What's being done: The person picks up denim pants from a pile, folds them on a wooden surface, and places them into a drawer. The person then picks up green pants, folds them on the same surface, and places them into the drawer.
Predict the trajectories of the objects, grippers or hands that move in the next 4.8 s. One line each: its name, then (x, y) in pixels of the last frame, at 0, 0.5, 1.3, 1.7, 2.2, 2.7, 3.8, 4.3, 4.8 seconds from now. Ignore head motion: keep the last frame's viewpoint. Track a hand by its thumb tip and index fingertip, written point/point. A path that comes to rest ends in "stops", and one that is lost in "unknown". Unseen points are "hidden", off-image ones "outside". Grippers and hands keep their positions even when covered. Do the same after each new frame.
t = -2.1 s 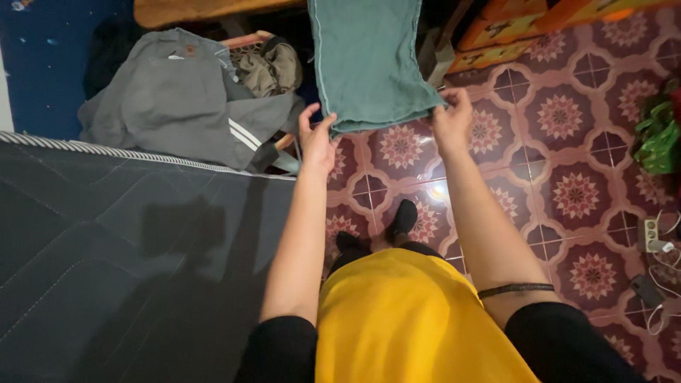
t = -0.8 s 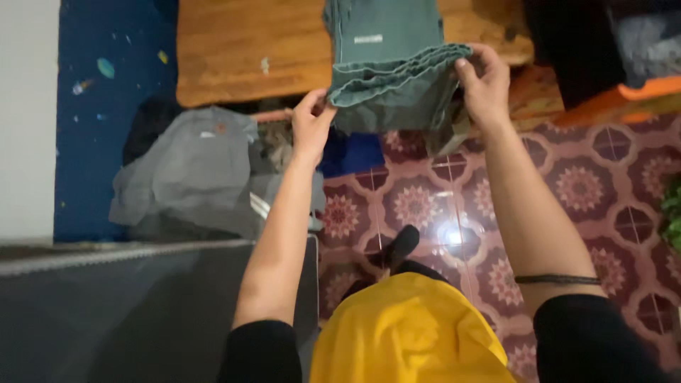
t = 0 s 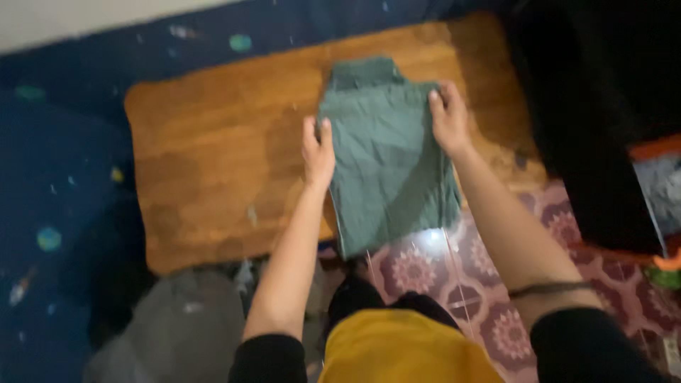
green pants: (388, 160) (387, 168) (389, 157) (382, 146) (369, 129) (358, 145) (358, 145) (358, 145) (368, 169)
left hand: (325, 117)/(323, 118) (316, 88)/(312, 87) (312, 66)/(301, 71) (368, 101)/(359, 73) (367, 130)/(362, 105) (325, 204)/(318, 183) (332, 243)/(338, 216) (328, 247)/(339, 226) (351, 269)/(354, 260)
right hand: (433, 94)/(433, 87) (418, 68)/(420, 60) (414, 48)/(424, 44) (373, 105)/(371, 75) (375, 125)/(374, 95) (410, 167)/(410, 142) (423, 217)/(428, 197) (424, 231)/(422, 205) (456, 240)/(453, 232)

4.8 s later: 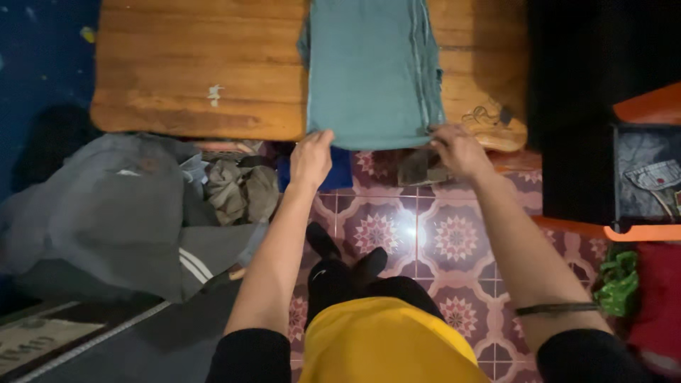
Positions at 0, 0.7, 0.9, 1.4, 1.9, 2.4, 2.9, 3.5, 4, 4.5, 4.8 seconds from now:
green pants: (370, 66) (376, 70) (371, 66) (374, 59) (365, 89) (363, 80) (363, 76) (365, 70) (369, 74) (373, 67) (371, 63)
left hand: (325, 144)/(330, 136) (341, 129)/(343, 119) (319, 130)/(319, 119) (304, 42)/(302, 35) (289, 11)/(286, 19) (301, 36)/(300, 39) (303, 74)/(298, 74) (305, 55)/(295, 55) (310, 66)/(302, 67) (312, 51)/(301, 47) (348, 59)/(353, 40)
right hand: (434, 143)/(434, 136) (427, 179)/(423, 140) (439, 150)/(438, 131) (445, 57)/(444, 51) (423, 41)/(426, 47) (429, 37)/(426, 43) (425, 75)/(439, 72) (423, 90)/(426, 95) (419, 72)/(431, 83) (435, 71)/(437, 80) (378, 61)/(385, 33)

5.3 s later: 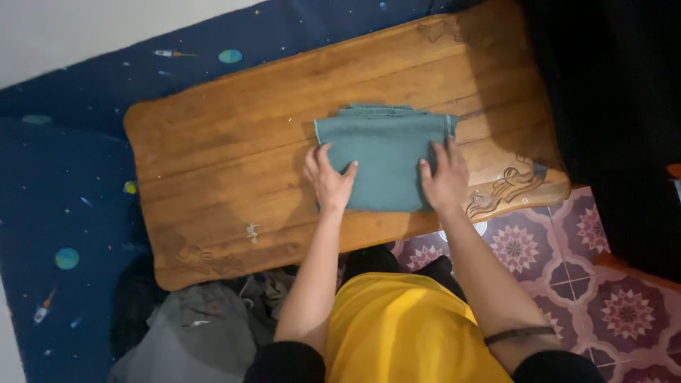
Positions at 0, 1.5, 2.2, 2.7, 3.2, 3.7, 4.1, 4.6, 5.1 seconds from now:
green pants: (384, 160) (537, 344) outside outside outside outside outside outside outside
left hand: (353, 166)/(327, 146) outside/(479, 344) outside outside/(640, 348) outside (665, 257)/(641, 246) outside/(647, 259) outside (663, 305)/(680, 287)
right hand: (424, 162)/(438, 140) (597, 293)/(564, 283) outside/(661, 336) outside outside outside outside outside outside

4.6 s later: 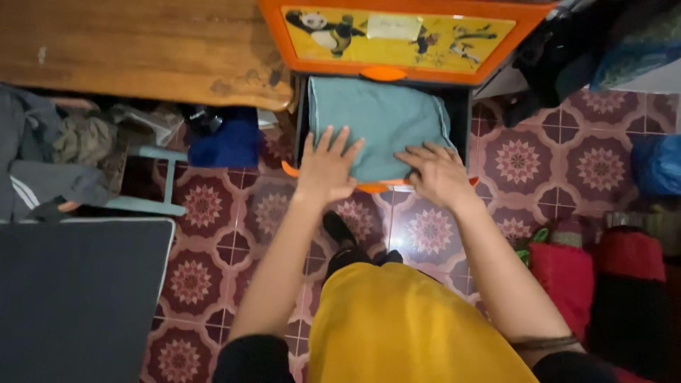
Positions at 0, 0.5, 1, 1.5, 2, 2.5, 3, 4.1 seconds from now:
green pants: (378, 128) (368, 129) (352, 118) (348, 110) (355, 110) (366, 134) (358, 144) (376, 133)
left hand: (349, 179)/(362, 139) (328, 150)/(348, 140) (309, 139)/(310, 141) (289, 137)/(301, 130) (308, 131)/(311, 135) (356, 138)/(340, 100) (358, 156)/(332, 102) (335, 122)/(319, 93)
right hand: (414, 179)/(399, 155) (392, 164)/(395, 150) (369, 146)/(383, 157) (368, 134)/(379, 152) (373, 134)/(384, 141) (364, 148)/(387, 110) (367, 136)/(406, 106) (342, 143)/(341, 117)

